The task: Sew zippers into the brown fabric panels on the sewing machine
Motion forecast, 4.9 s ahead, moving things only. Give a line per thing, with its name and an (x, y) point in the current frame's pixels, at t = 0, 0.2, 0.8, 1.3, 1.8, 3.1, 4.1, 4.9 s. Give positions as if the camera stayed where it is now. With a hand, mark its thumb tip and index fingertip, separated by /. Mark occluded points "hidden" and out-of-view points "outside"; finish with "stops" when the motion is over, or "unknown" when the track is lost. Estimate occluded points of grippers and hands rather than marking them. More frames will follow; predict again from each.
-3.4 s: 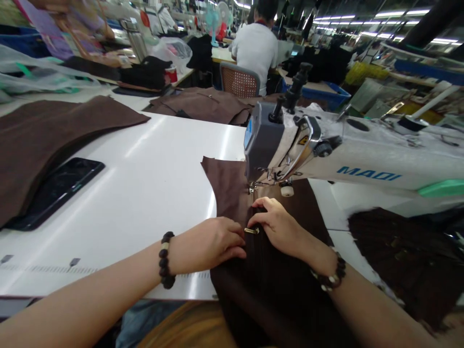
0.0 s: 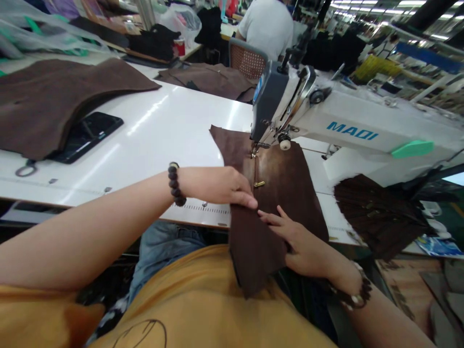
brown fabric panel with zipper: (265, 198) (255, 215) (256, 212) (255, 208) (255, 205) (251, 183) (254, 178) (255, 164)
left hand: (253, 206)/(253, 205) (239, 246)/(253, 215) (247, 239)/(254, 213) (246, 236)/(252, 197) (247, 233)/(252, 198) (248, 189)/(255, 167) (247, 199)/(252, 184) (251, 187)/(256, 172)
right hand: (266, 253)/(248, 230) (258, 278)/(248, 241) (265, 201)/(258, 184) (264, 200)/(255, 188) (264, 199)/(255, 185) (257, 163)/(254, 154) (261, 181)/(256, 168) (260, 168)/(255, 158)

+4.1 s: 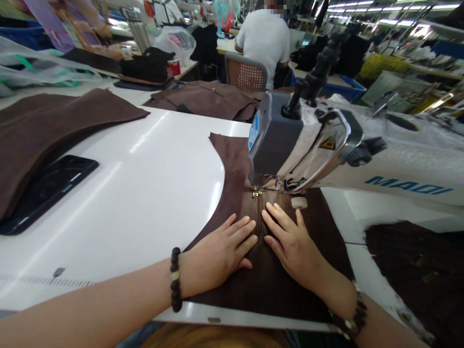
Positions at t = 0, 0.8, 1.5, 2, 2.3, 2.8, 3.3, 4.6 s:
brown fabric panel with zipper: (260, 230) (259, 207) (258, 205) (258, 198) (258, 198) (259, 198) (259, 199) (276, 239)
left hand: (251, 266)/(256, 240) (256, 245)/(261, 220) (256, 233)/(259, 214) (259, 225)/(260, 205) (258, 223)/(258, 205) (258, 223)/(258, 205) (257, 221)/(260, 204) (260, 227)/(252, 203)
right hand: (269, 234)/(261, 213) (266, 214)/(259, 197) (266, 207)/(260, 195) (267, 199)/(261, 202) (270, 199)/(263, 204) (267, 198)/(262, 201) (266, 196)/(262, 200) (270, 213)/(266, 197)

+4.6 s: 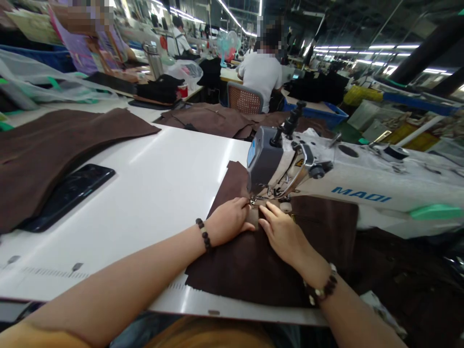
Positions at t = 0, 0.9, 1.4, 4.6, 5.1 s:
right hand: (264, 218)/(261, 205) (261, 221)/(255, 204) (261, 216)/(255, 202) outside unknown

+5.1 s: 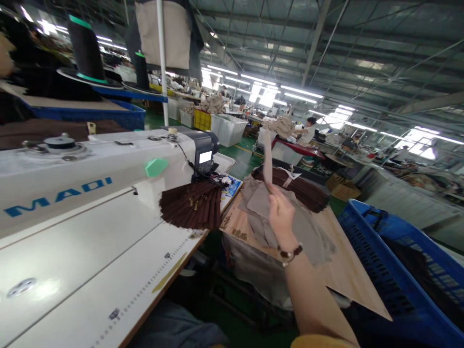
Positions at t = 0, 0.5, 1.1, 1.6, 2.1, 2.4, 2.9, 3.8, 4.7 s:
beige lining fabric piece: (268, 166) (65, 313) (74, 298) (81, 298) (84, 320) (90, 327) (64, 340) outside (56, 346)
right hand: (271, 198)/(264, 190) (134, 304)/(123, 312) (115, 297)/(133, 299) (120, 298)/(136, 296) outside outside outside outside (187, 205)/(181, 208)

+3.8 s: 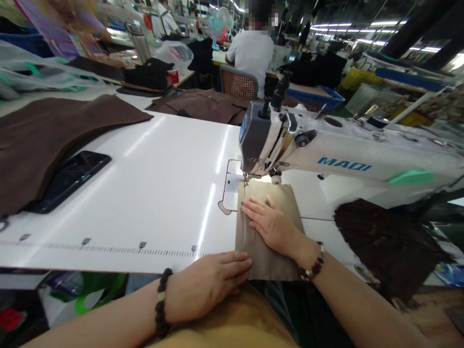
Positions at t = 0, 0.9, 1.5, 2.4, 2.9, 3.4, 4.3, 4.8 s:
dark brown zipper: hidden hidden hidden (258, 217) (245, 223) (246, 226) (250, 236) (250, 237)
right hand: (253, 223)/(240, 210) (376, 228)/(362, 222) (368, 226)/(360, 226) (269, 222)/(259, 220) (254, 220)/(239, 215) (250, 211)/(242, 200) (253, 218)/(245, 208) (253, 218)/(246, 201)

